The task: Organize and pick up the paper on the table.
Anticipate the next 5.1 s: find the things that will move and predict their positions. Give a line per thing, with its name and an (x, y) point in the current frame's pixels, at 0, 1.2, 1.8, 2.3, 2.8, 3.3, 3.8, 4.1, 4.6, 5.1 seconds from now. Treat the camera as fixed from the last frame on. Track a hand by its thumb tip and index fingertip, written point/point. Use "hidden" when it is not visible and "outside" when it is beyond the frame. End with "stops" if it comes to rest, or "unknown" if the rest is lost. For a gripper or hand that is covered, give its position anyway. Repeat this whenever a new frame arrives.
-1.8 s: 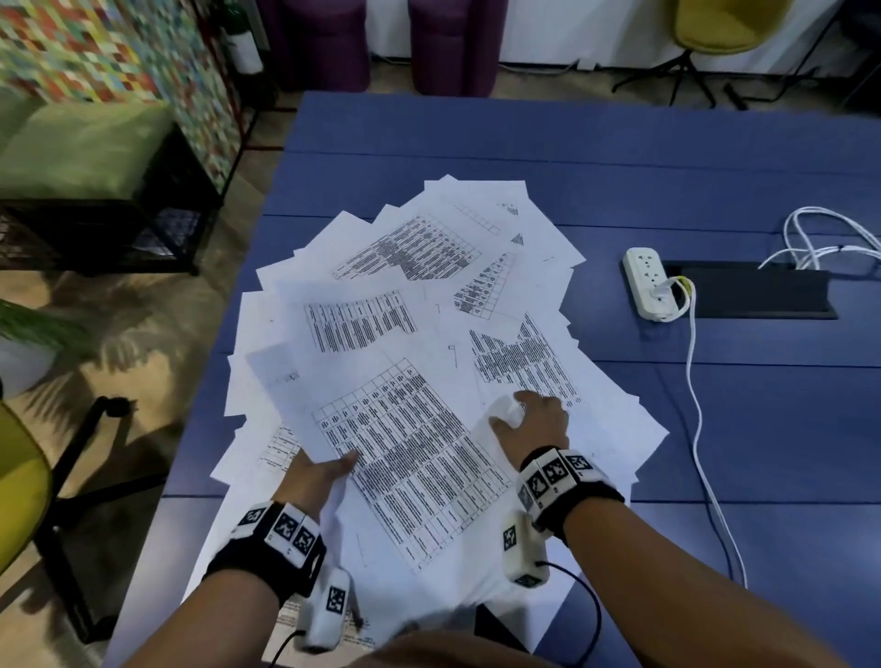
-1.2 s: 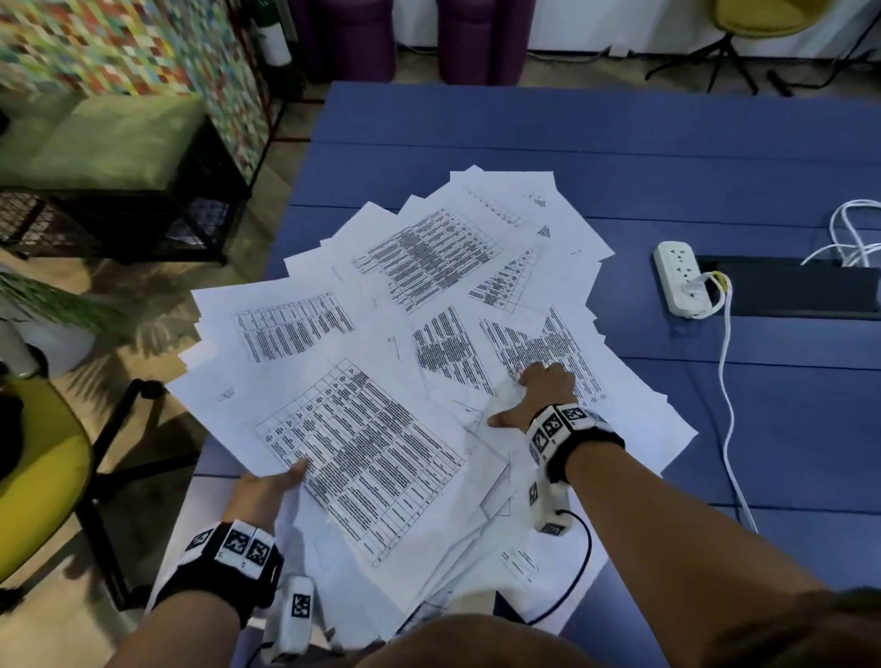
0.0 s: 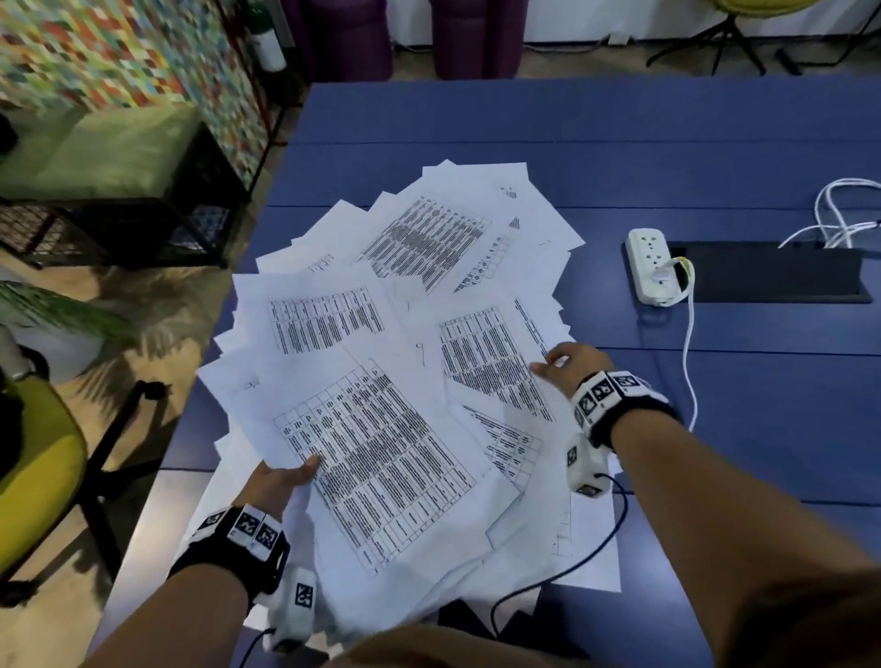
stack of printed papers: (372, 461) (352, 459) (331, 463) (344, 454) (433, 460) (492, 409) (481, 384) stops
bunch of sheets with printed tables: (420, 242) (420, 242) (420, 242) (420, 242) (420, 242) (420, 242) (420, 242) (420, 242) (420, 242) (389, 239)
left hand: (324, 453)/(296, 479) (298, 451)/(293, 464) (276, 459)/(265, 472) (295, 456)/(286, 466) (402, 439)/(371, 408) (321, 404)/(293, 371) (368, 333)/(353, 329) (375, 271)/(323, 241) (368, 283)/(301, 263) (345, 269)/(302, 264)
right hand: (527, 367)/(544, 368) (514, 443)/(524, 399) (500, 469)/(524, 412) (539, 415)/(575, 396) (488, 407)/(500, 419) (539, 403)/(580, 404) (531, 380)/(549, 377) (528, 380)/(542, 379) stops

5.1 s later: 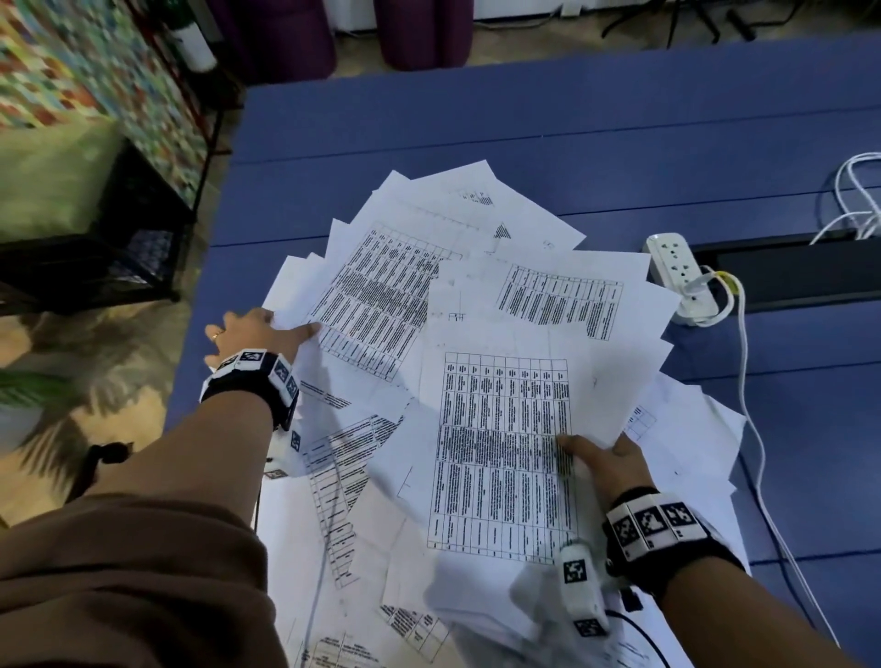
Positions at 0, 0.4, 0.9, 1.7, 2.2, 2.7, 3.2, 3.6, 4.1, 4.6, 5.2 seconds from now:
stack of printed papers: (502, 449) (503, 451) (504, 502) (524, 597) (491, 570) (494, 559) (524, 546) (489, 563) (492, 570) (509, 548) (505, 548)
bunch of sheets with printed tables: (379, 296) (362, 286) (142, 314) (356, 541) (442, 561) (451, 543) (391, 545) hidden hidden hidden hidden
bunch of sheets with printed tables: (359, 408) (359, 408) (359, 408) (359, 408) (359, 408) (359, 408) (359, 408) (359, 408) (359, 408) (359, 408) (371, 388)
left hand: (321, 322)/(267, 318) (290, 298)/(269, 274) (167, 295)/(114, 244) (294, 485)/(245, 459) (359, 556)/(347, 578) (395, 525)/(369, 561) (324, 492)/(297, 482) (415, 515)/(379, 494) (400, 503)/(393, 538) (344, 422)/(302, 384) (301, 376)/(290, 394)
right hand: (563, 434)/(580, 429) (559, 439)/(573, 428) (569, 492)/(606, 465) (590, 535)/(592, 519) (671, 506)/(606, 494) (608, 525)/(620, 499) (597, 513)/(605, 508) (642, 453)/(598, 458) (567, 526)/(581, 499) (597, 509)/(613, 489) (587, 508)/(606, 499)

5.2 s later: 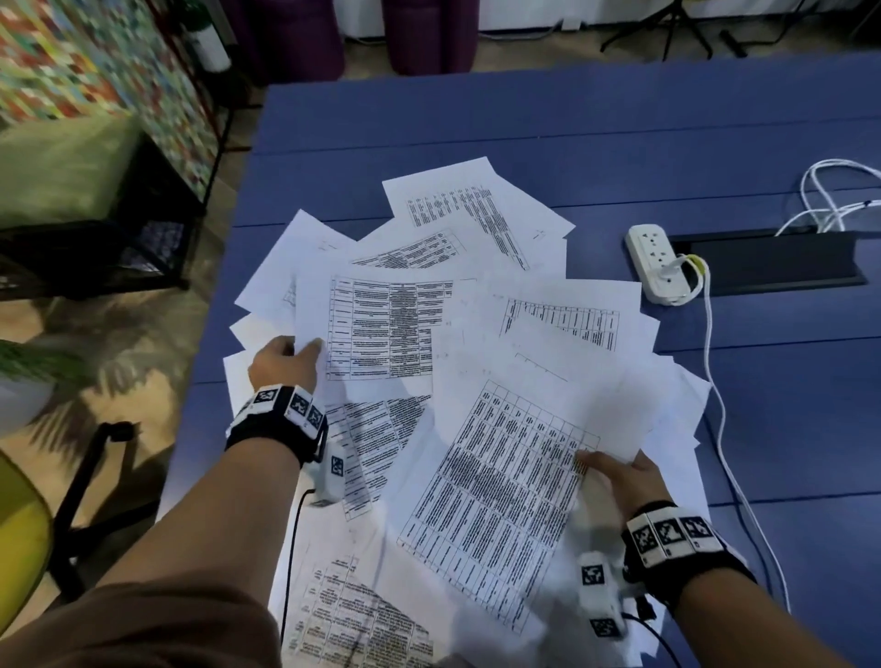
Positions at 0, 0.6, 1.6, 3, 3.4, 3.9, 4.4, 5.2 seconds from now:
stack of printed papers: (496, 493) (496, 493) (506, 501) (486, 469) (447, 467) (435, 459) (428, 471) (426, 508)
bunch of sheets with printed tables: (385, 328) (365, 286) (402, 416) hidden hidden hidden hidden hidden
left hand: (317, 337)/(306, 354) (280, 267)/(287, 278) (353, 460)/(356, 464) (428, 422)/(401, 431) (397, 442)/(382, 429) (375, 434)/(365, 435) (364, 441)/(351, 438) (366, 466)/(362, 446)
right hand: (569, 457)/(586, 451) (571, 454)/(592, 447) (574, 457)/(605, 450) (563, 470)/(595, 438) (541, 445)/(562, 437) (553, 397)/(560, 403) (736, 205)/(741, 199) (480, 389)/(460, 340)

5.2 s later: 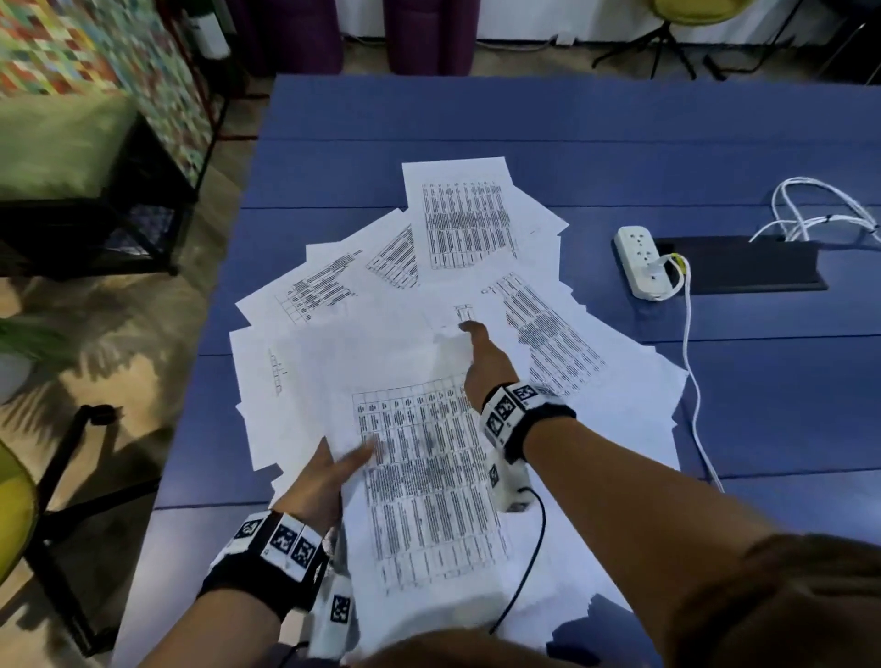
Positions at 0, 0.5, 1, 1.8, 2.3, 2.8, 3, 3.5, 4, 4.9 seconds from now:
stack of printed papers: (427, 475) (399, 460) (406, 456) (404, 460) (403, 455) (394, 442) (391, 440) (392, 441) (392, 444) (389, 454)
sheet with printed table: (465, 220) (465, 220) (465, 220) (426, 217) (368, 242) (368, 242) (368, 242) (371, 241) (379, 240) (414, 334)
bunch of sheets with printed tables: (544, 333) (544, 333) (553, 344) (547, 348) (547, 359) stops
left hand: (375, 429)/(366, 418) (354, 434)/(319, 419) (361, 445)/(341, 423) (354, 444)/(313, 433) (354, 436)/(316, 411) (336, 420)/(330, 405) (339, 409)/(326, 403) (336, 418)/(328, 407) (333, 423)/(326, 408) (310, 378)/(314, 395)
right hand: (479, 368)/(461, 321) (568, 364)/(633, 332) (581, 357)/(603, 329) (617, 329)/(618, 333) (593, 357)/(605, 328) (450, 238)/(458, 221) (425, 241)/(449, 211) (429, 250)/(454, 209) (438, 247)/(459, 206) (485, 380)/(495, 340)

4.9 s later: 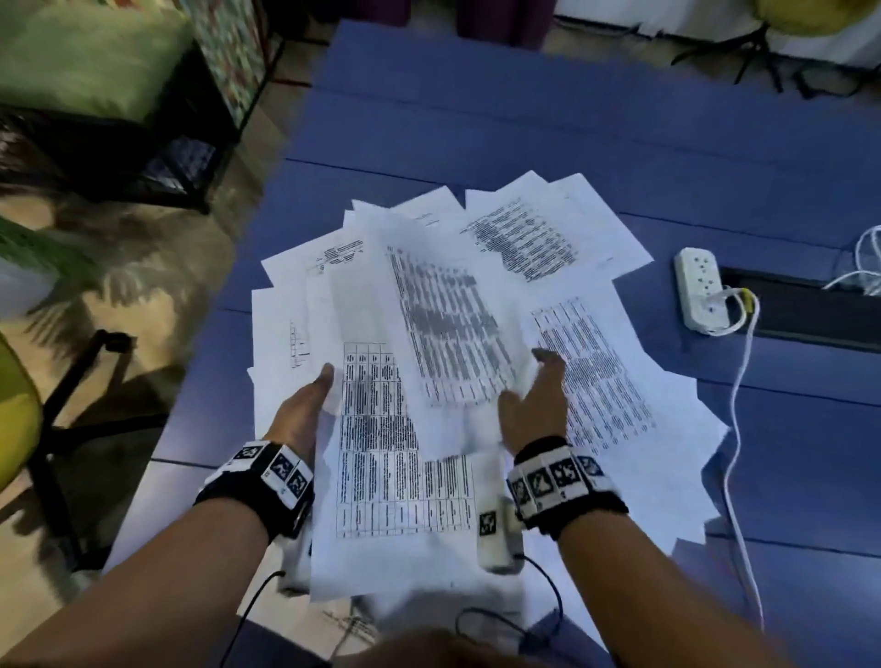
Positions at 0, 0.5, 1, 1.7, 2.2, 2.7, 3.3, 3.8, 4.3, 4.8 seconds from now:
stack of printed papers: (399, 448) (409, 414) (406, 414) (403, 415) (408, 414) (403, 420) (406, 458) (398, 442) stops
sheet with printed table: (447, 328) (403, 386) hidden hidden hidden hidden hidden hidden hidden hidden
sheet with printed table: (520, 240) (520, 240) (520, 240) (530, 229) (576, 172) (596, 184) (407, 463) hidden hidden hidden
bunch of sheets with printed tables: (592, 372) (592, 372) (592, 372) (592, 372) (592, 372) (592, 372) (592, 372) (592, 372) (598, 391) (663, 311)
left hand: (331, 356)/(331, 370) (368, 386)/(338, 379) (370, 394)/(351, 386) (360, 400)/(352, 382) (367, 398)/(355, 383) (369, 388)/(334, 374) (363, 413)/(330, 404) (358, 435)/(338, 402) (355, 432)/(339, 405) (354, 426)/(312, 404)
right hand: (515, 392)/(534, 350) (510, 367)/(543, 363) (593, 293)/(590, 237) (584, 227)/(608, 236) (643, 145)/(677, 150) (684, 133)/(707, 158) (466, 384)/(478, 395) (615, 414)/(681, 391) (618, 387)/(640, 371) (717, 294)/(707, 277)

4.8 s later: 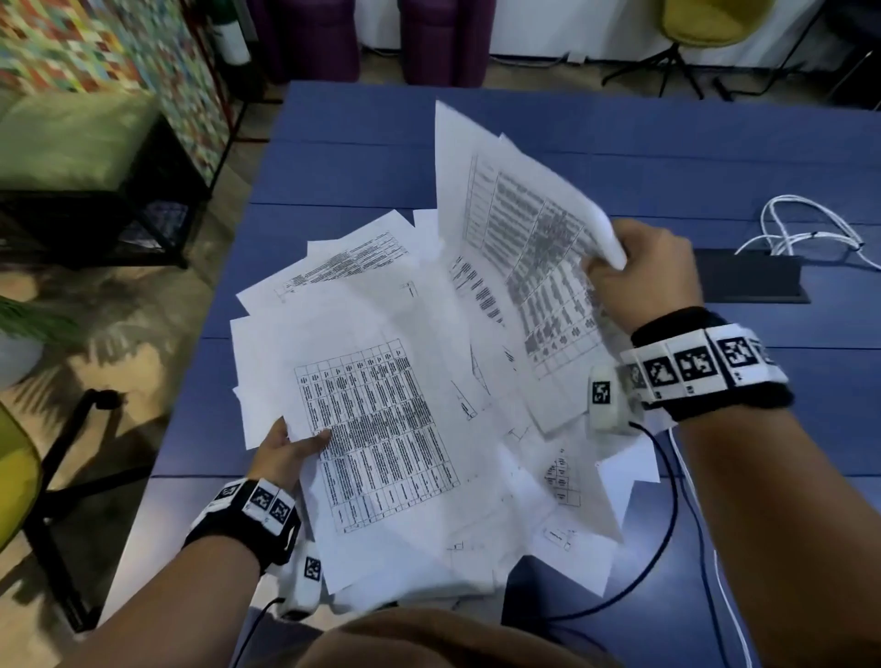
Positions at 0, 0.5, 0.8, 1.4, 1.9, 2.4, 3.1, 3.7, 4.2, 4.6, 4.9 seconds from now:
stack of printed papers: (374, 434) (382, 435) (355, 454) (403, 442) (389, 422) (361, 418) (358, 425) (372, 430) (369, 453) (382, 469) (387, 461)
bunch of sheets with printed tables: (530, 262) (541, 136) (456, 353) (452, 389) (381, 401) hidden hidden hidden hidden hidden hidden
bunch of sheets with printed tables: hidden hidden hidden hidden (504, 354) (504, 354) (488, 348) (476, 184) (392, 444) (381, 468) (386, 461)
left hand: (332, 423)/(295, 414) (326, 412)/(291, 409) (275, 387)/(269, 376) (296, 416)/(302, 434) (318, 397)/(277, 390) (317, 421)/(277, 415) (312, 438)/(282, 412) (338, 428)/(295, 401) (314, 404)/(322, 415) (323, 445)/(316, 426) (306, 445)/(304, 431)
right hand: (597, 255)/(589, 244) (605, 174)/(619, 147) (500, 376)/(514, 364) (521, 422)/(526, 407) (457, 413)/(459, 391) (510, 395)/(554, 375) (538, 342)/(549, 333) (623, 158)/(638, 137) (459, 355)/(469, 340) (496, 377)/(508, 377) (542, 399)/(545, 401)

